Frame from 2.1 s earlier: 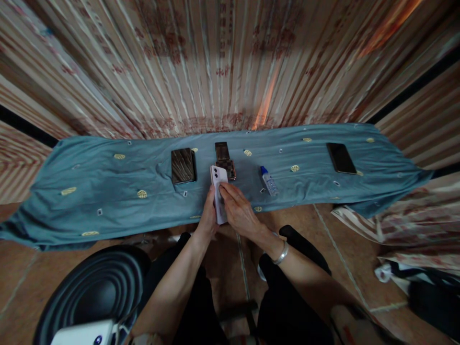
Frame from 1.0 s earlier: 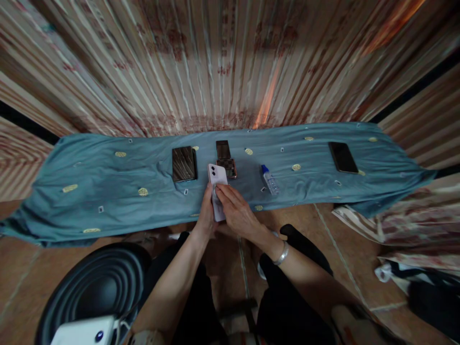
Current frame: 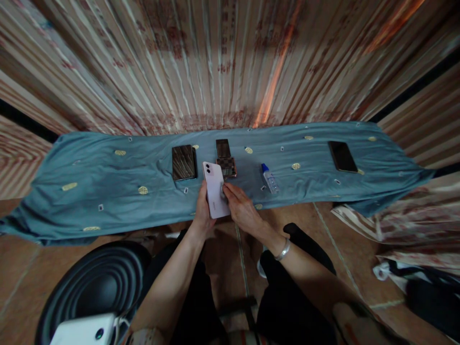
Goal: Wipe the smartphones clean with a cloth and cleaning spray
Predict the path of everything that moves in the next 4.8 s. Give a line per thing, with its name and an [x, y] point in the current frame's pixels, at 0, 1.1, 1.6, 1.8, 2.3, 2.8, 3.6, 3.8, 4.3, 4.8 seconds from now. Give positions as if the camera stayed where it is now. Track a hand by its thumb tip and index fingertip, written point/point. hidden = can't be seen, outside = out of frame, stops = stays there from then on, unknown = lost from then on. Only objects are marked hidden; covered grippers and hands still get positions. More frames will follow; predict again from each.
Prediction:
pale lilac smartphone: [216, 190] [215, 188] [215, 188] [214, 188] [210, 188] [206, 188] [213, 190] [219, 193] [227, 200] [234, 204]
small grey wiping cloth: [223, 192] [215, 200] [210, 206] [209, 210] [208, 214] [217, 210] [222, 199] [226, 194] [235, 186] [240, 185]
left hand: [206, 180]/[217, 177] [205, 179]/[217, 182] [205, 182]/[217, 185] [203, 182]/[216, 186] [198, 178]/[212, 180] [193, 180]/[208, 179] [203, 180]/[216, 182] [209, 183]/[220, 182] [218, 190]/[232, 187] [227, 194]/[239, 194]
right hand: [231, 200]/[219, 186] [223, 211]/[209, 195] [219, 214]/[205, 199] [219, 218]/[204, 203] [221, 223]/[203, 208] [229, 219]/[213, 203] [231, 208]/[219, 193] [233, 202]/[222, 187] [242, 192]/[232, 178] [245, 188]/[236, 174]

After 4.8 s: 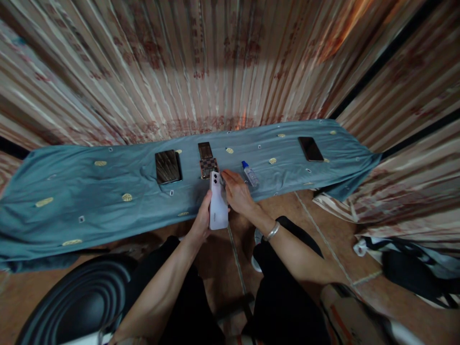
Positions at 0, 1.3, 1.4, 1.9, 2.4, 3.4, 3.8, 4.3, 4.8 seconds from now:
pale lilac smartphone: [218, 200] [214, 196] [212, 196] [205, 192] [200, 191] [190, 189] [193, 189] [207, 191] [211, 193]
small grey wiping cloth: [222, 182] [206, 195] [205, 196] [201, 208] [199, 218] [216, 204] [213, 206] [218, 194] [221, 188]
left hand: [211, 192]/[222, 190] [202, 188]/[215, 186] [202, 187]/[215, 186] [198, 186]/[209, 189] [186, 185]/[207, 186] [174, 180]/[193, 178] [181, 179]/[197, 180] [197, 183]/[209, 184] [205, 187]/[215, 186]
right hand: [227, 184]/[217, 173] [215, 201]/[202, 194] [214, 203]/[201, 197] [209, 214]/[195, 210] [206, 222]/[194, 222] [219, 202]/[211, 202] [212, 202]/[208, 199] [218, 190]/[214, 188] [222, 183]/[218, 182]

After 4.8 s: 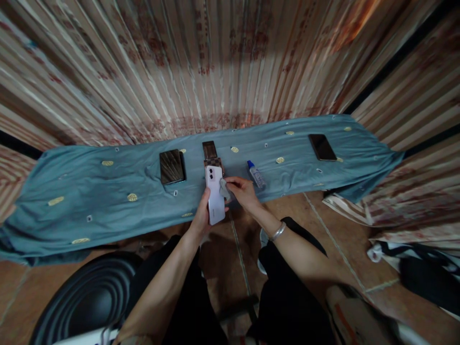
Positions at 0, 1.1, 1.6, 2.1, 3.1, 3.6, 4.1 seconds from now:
pale lilac smartphone: [215, 195] [223, 201] [224, 202] [221, 201] stops
small grey wiping cloth: [225, 189] [233, 181] [227, 189] [221, 189] [227, 185] [224, 188] [224, 191]
left hand: [208, 188]/[220, 187] [223, 192]/[232, 200] [221, 192]/[234, 203] [218, 191]/[226, 189] [211, 189]/[229, 198] [211, 189]/[225, 192] [216, 190]/[227, 192]
right hand: [226, 184]/[222, 182] [236, 176]/[228, 174] [230, 181]/[220, 174] [225, 190]/[213, 180] [232, 185]/[221, 174] [228, 188]/[217, 178] [227, 187]/[217, 180]

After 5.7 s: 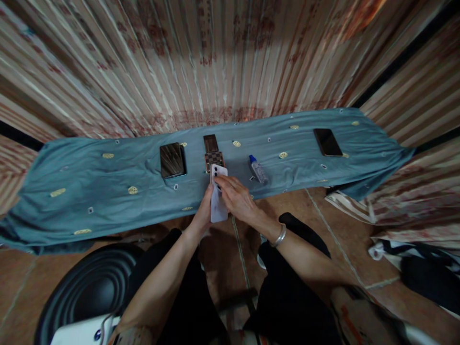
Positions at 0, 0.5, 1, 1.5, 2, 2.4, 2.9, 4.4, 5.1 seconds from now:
pale lilac smartphone: [219, 194] [221, 195] [218, 192] [217, 191] [217, 192] [219, 192] hidden [204, 181] [206, 184]
small grey wiping cloth: [217, 188] [226, 187] [223, 183] [215, 192] [213, 195] [213, 193] [209, 198] [199, 183] [207, 172]
left hand: [212, 186]/[222, 181] [214, 186]/[231, 190] [210, 185]/[224, 184] [209, 184]/[220, 180] stops
right hand: [223, 188]/[210, 180] [230, 181]/[219, 169] [227, 183]/[217, 171] [221, 191]/[207, 179] [219, 193]/[205, 181] [220, 192]/[205, 180] [217, 199]/[200, 190] [209, 193]/[194, 182] [212, 182]/[202, 169]

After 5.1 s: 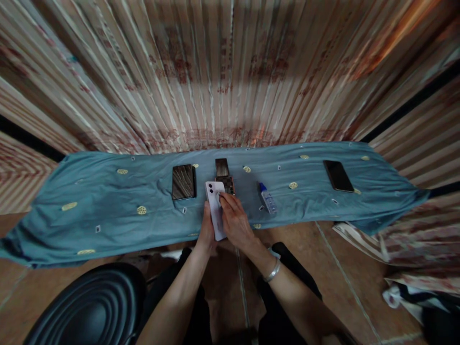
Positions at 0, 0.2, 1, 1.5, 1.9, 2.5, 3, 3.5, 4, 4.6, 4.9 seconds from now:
pale lilac smartphone: [217, 210] [218, 210] [228, 214] [223, 211] [218, 209] [217, 209] [222, 212] stops
small grey wiping cloth: [220, 199] [222, 198] [234, 191] [229, 196] [226, 201] [225, 204] [228, 201] [230, 200] [223, 203] [223, 202] [228, 200]
left hand: [207, 204]/[219, 195] [207, 203]/[219, 196] [218, 205]/[232, 200] [211, 205]/[226, 198] [207, 202]/[220, 196] [206, 203]/[220, 197] [214, 204]/[226, 199] [214, 203]/[227, 199] [215, 205]/[224, 198] [216, 205]/[224, 197] [212, 204]/[225, 198]
right hand: [224, 211]/[215, 196] [227, 210]/[217, 195] [237, 201]/[231, 184] [234, 207]/[226, 193] [231, 213]/[222, 199] [231, 216]/[222, 202] [232, 213]/[223, 199] [235, 210]/[226, 197] [226, 214]/[217, 200] [227, 213]/[216, 201] [233, 211]/[224, 198]

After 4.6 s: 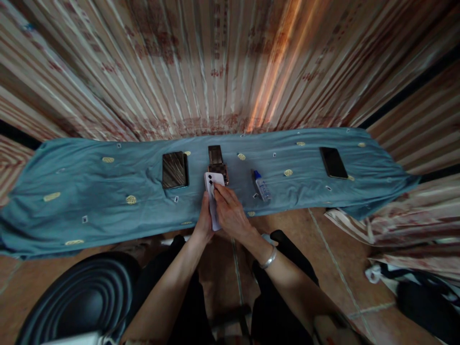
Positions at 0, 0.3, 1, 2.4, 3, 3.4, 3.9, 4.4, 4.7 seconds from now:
small grey wiping cloth: [214, 191] [220, 189] [219, 191] [209, 201] [216, 193] [216, 194] [213, 196] [206, 203] [206, 204]
left hand: [207, 193]/[216, 185] [203, 193]/[217, 187] [201, 192]/[216, 186] [203, 193]/[214, 189] [198, 190]/[213, 186] [197, 190]/[212, 186] [198, 191]/[211, 186] stops
right hand: [218, 202]/[207, 189] [225, 199]/[215, 186] [225, 201]/[215, 189] [216, 209]/[203, 197] [223, 203]/[211, 191] [222, 204]/[211, 192] [219, 207]/[207, 194] [214, 210]/[200, 199] [212, 211]/[198, 201]

